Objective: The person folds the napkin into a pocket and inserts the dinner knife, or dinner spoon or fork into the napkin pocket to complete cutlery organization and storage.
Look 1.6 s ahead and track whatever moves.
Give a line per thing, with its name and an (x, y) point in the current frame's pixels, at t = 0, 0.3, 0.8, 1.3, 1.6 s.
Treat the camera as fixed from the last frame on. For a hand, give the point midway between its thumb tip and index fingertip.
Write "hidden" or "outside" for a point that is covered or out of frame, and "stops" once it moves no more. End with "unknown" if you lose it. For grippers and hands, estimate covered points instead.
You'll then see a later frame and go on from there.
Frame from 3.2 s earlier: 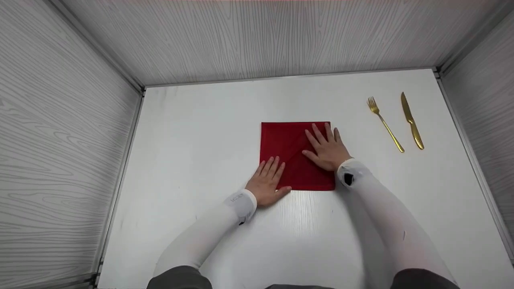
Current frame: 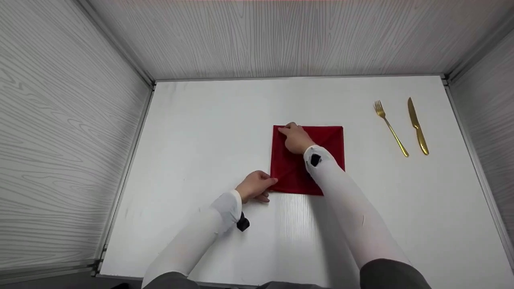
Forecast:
left hand: (271, 177) (275, 178) (284, 180) (284, 182) (278, 183)
right hand: (281, 129) (276, 127) (272, 130) (276, 127) (276, 116)

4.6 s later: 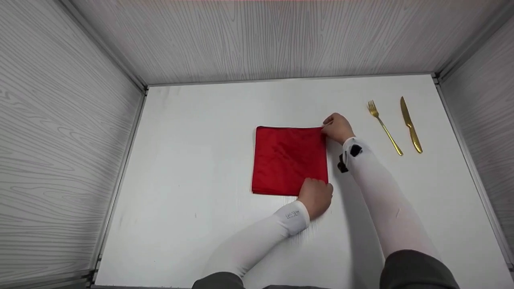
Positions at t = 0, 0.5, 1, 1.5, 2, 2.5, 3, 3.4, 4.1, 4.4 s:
left hand: (320, 191) (322, 196) (327, 201) (327, 194) (282, 140) (274, 137) (274, 137) (277, 158) unknown
right hand: (320, 123) (320, 125) (320, 125) (320, 123) (309, 133) (306, 136) (306, 137) (307, 158) (309, 173) (311, 173)

